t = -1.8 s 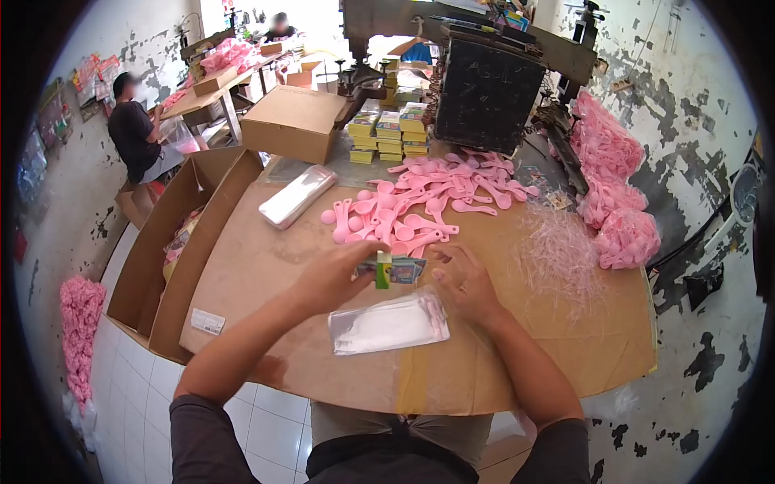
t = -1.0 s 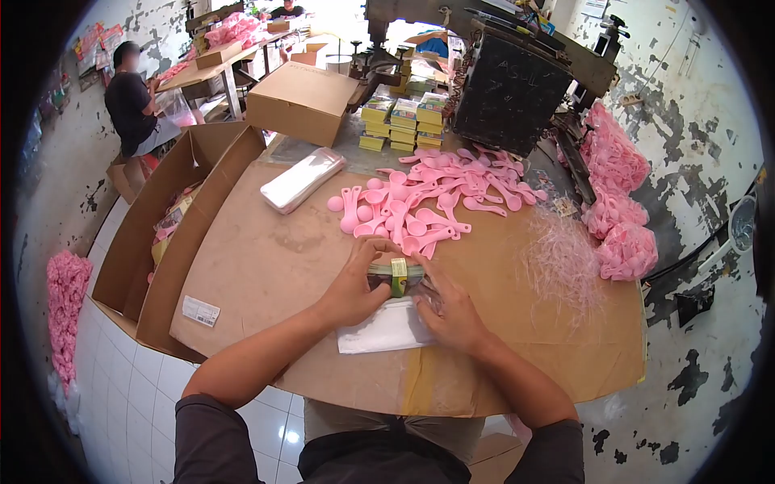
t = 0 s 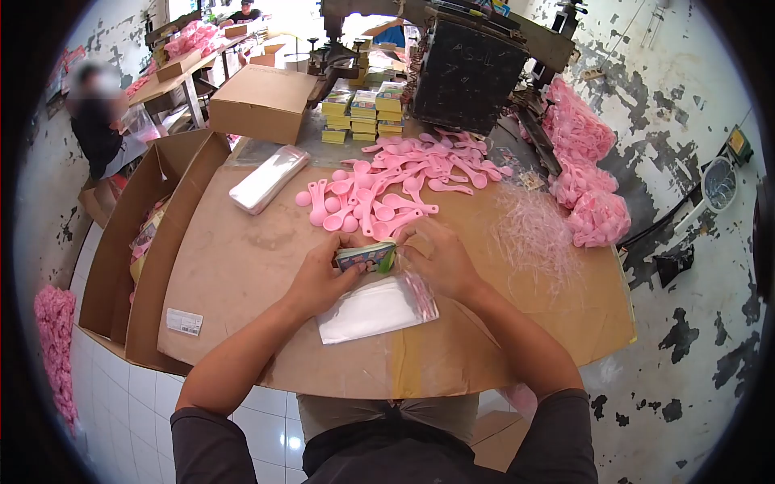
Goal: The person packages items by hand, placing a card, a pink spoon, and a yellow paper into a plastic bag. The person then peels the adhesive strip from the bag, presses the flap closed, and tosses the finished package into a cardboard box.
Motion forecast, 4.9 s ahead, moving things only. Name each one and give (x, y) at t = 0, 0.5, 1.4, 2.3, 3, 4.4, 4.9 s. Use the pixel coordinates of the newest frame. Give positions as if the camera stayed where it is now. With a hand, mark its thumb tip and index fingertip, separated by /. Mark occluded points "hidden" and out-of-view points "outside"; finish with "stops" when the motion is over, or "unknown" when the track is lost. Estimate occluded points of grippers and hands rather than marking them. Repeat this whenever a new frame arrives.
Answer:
stack of blue picture cards: (366, 258) (365, 257) (365, 263) (473, 298) stops
green-yellow paper band: (386, 258) (369, 258) (429, 240) (507, 292) (424, 391) (412, 389) (422, 400)
left hand: (362, 268)/(358, 250) (356, 271)/(358, 249) (362, 272)/(358, 248) (375, 287)/(376, 252) (417, 415)/(416, 381) (400, 393)/(410, 379) (413, 403)/(419, 389)
right hand: (403, 255)/(400, 236) (383, 272)/(372, 238) (411, 257)/(407, 245) (489, 295)/(494, 305) (421, 388)/(430, 382) (418, 406)/(415, 395) (426, 412)/(425, 405)

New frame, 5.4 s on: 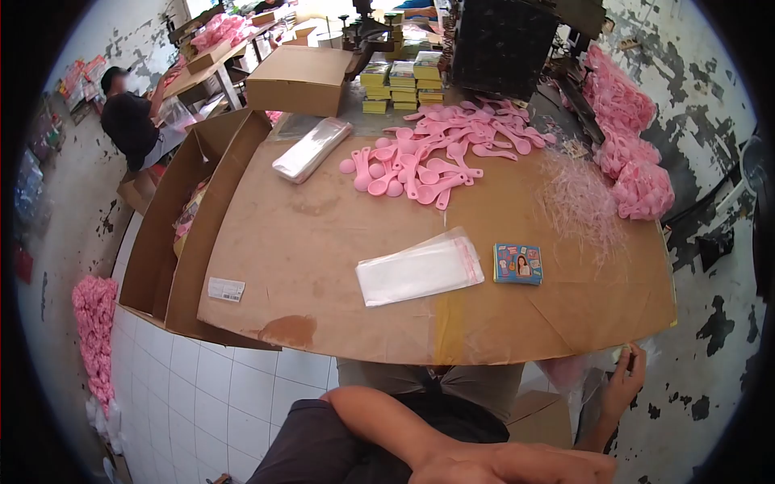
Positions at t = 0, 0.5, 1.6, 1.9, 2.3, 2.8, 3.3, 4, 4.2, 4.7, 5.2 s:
blue picture card with yellow back: hidden hidden hidden hidden (518, 259) (522, 255) (470, 210) (465, 214) (474, 208) (442, 239) (418, 254)
clear plastic bag: hidden hidden hidden (430, 266) (427, 267) (419, 260) (407, 250) (411, 262) (411, 261) (416, 262) (409, 262)
left hand: outside outside (423, 258)/(419, 247) (437, 259)/(434, 231) (432, 254)/(429, 234) (421, 239)/(421, 233) (421, 223)/(418, 207) (428, 234)/(429, 233) (428, 233)/(427, 236) (431, 241)/(431, 241) (423, 223)/(427, 225)
right hand: (629, 350)/(627, 349) (606, 356)/(605, 357) (597, 343)/(603, 333) (596, 367)/(596, 367) (547, 272)/(548, 249) (536, 247)/(536, 235) (476, 204)/(470, 190) (474, 212)/(470, 196) (481, 205)/(479, 189) (453, 227)/(451, 212) (480, 172)/(479, 163)

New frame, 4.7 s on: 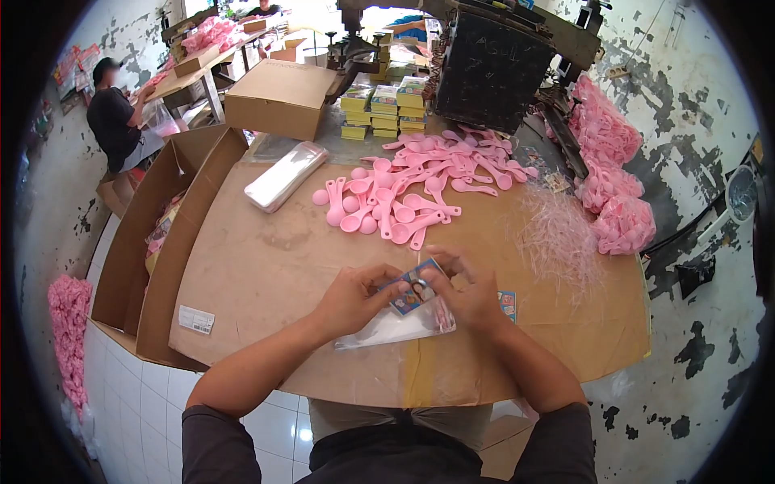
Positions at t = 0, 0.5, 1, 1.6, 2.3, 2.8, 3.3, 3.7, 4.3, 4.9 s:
blue picture card with yellow back: (415, 287) (390, 301) (390, 298) (384, 321) (403, 318) (395, 326) (388, 300) (399, 305) (412, 300) (413, 302)
clear plastic bag: (387, 310) (381, 310) (381, 307) (382, 322) (398, 318) (394, 325) (388, 297) (399, 301) (412, 303) (413, 305)
pink plastic spoon: (434, 206) (434, 206) (441, 249) (379, 321) hidden hidden hidden hidden (412, 330) (413, 332)
left hand: (404, 288)/(404, 286) (396, 270)/(401, 271) (398, 274)/(403, 269) (401, 285)/(412, 279) (399, 290)/(412, 267) (396, 290)/(399, 256) (380, 261)/(389, 237) (390, 266)/(394, 243) (395, 274)/(406, 259) (393, 278)/(405, 266)
right hand: (428, 276)/(426, 258) (458, 210)/(458, 200) (468, 221)/(458, 218) (424, 280)/(415, 268) (413, 275)/(415, 257) (412, 277)/(409, 256) (578, 231)/(577, 217) (438, 288)/(434, 267) (435, 274)/(429, 264) (442, 279)/(433, 271)

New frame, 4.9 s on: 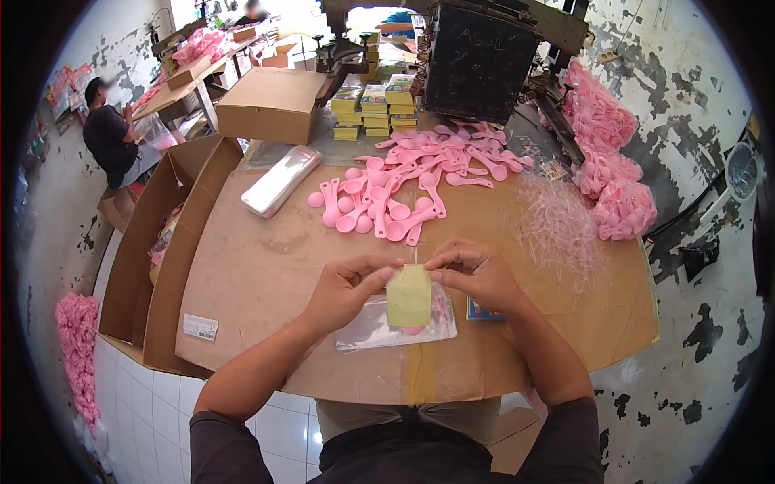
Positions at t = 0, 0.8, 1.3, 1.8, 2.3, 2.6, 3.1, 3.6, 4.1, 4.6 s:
blue picture card with yellow back: (409, 298) (312, 195) hidden hidden hidden hidden hidden hidden hidden hidden
clear plastic bag: (409, 301) (312, 195) hidden hidden hidden hidden hidden hidden hidden hidden
blue picture card with yellow back: hidden (489, 301) (490, 298) (493, 290) (450, 252) (467, 242) (492, 226) (435, 266) (417, 275) (407, 298)
left hand: (388, 275)/(399, 263) (297, 206)/(305, 198) (396, 297)/(393, 270) (400, 292)/(399, 275) (386, 280)/(384, 271) (389, 289)/(389, 280) (396, 288)/(397, 281) (395, 280)/(399, 278) (399, 288)/(405, 279) (400, 292)/(405, 265)
right hand: (437, 274)/(428, 266) (466, 251)/(458, 232) (492, 291)/(490, 277) (495, 275)/(496, 268) (453, 248)/(453, 234) (524, 203)/(525, 199) (500, 217)/(503, 211) (440, 256)/(434, 242) (434, 262)/(424, 252) (424, 286)/(409, 275)

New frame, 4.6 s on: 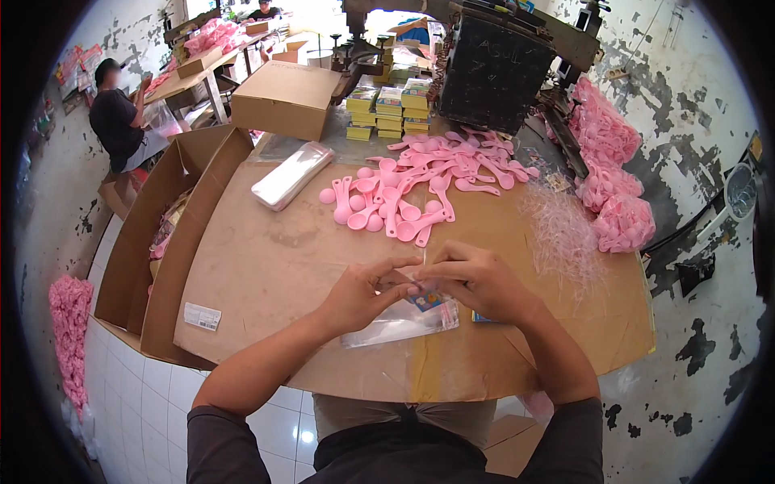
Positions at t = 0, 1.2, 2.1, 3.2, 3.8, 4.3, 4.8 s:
blue picture card with yellow back: (423, 294) (391, 292) (400, 317) (400, 319) (393, 305) (406, 300) (419, 292)
clear plastic bag: (401, 310) (387, 301) (393, 316) (399, 319) (394, 302) (406, 297) (419, 295)
pink plastic spoon: (421, 223) (448, 240) (395, 308) hidden (395, 333) (412, 327) (420, 322)
left hand: (412, 290)/(417, 264) (401, 272)/(404, 249) (407, 286)/(421, 268) (406, 284)/(407, 251) (398, 269)/(402, 246) (400, 265)/(406, 256) (397, 270)/(402, 259)
right hand: (437, 284)/(423, 273) (470, 224)/(466, 216) (436, 273)/(413, 238) (409, 268)/(409, 249) (579, 220)/(578, 204) (433, 285)/(426, 257) (439, 267)/(430, 259)

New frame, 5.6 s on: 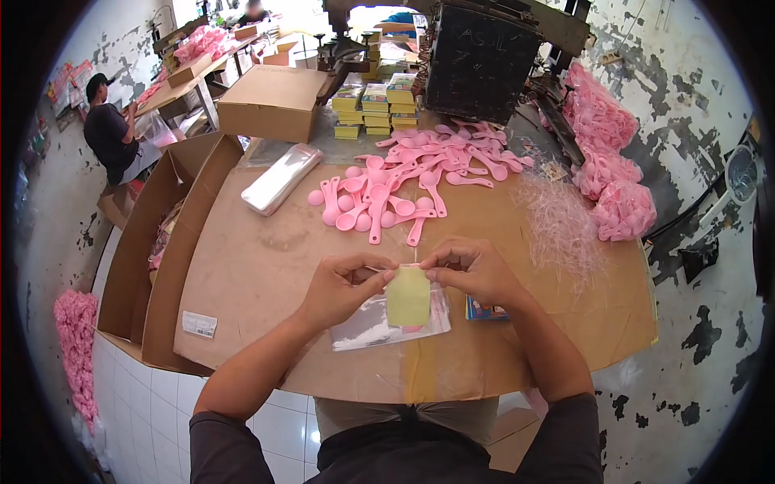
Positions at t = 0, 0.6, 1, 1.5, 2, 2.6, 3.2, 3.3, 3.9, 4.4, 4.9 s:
blue picture card with yellow back: (408, 298) (398, 272) (151, 171) hidden hidden hidden hidden hidden hidden hidden hidden
clear plastic bag: (408, 300) (398, 275) (148, 163) hidden hidden hidden hidden hidden hidden hidden hidden
blue picture card with yellow back: hidden hidden (490, 300) (492, 293) (438, 291) (447, 292) (438, 296) (444, 280) (439, 283) (429, 295) (381, 304)
left hand: (387, 277)/(394, 267) (384, 277)/(387, 264) (232, 186)/(246, 174) (402, 302)/(397, 275) (392, 285)/(393, 272) (384, 270)/(387, 268) (380, 269)/(379, 254) (387, 271)/(384, 252) (402, 294)/(401, 263) (405, 299)/(407, 266) (395, 284)/(395, 257)
right hand: (431, 273)/(423, 266) (425, 273)/(414, 252) (480, 256)/(474, 238) (492, 291)/(489, 277) (450, 294)/(446, 284) (461, 292)/(450, 283) (451, 299)/(436, 289) (456, 287)/(444, 273) (453, 280)/(441, 259) (438, 292)/(425, 271) (426, 296)/(416, 278)

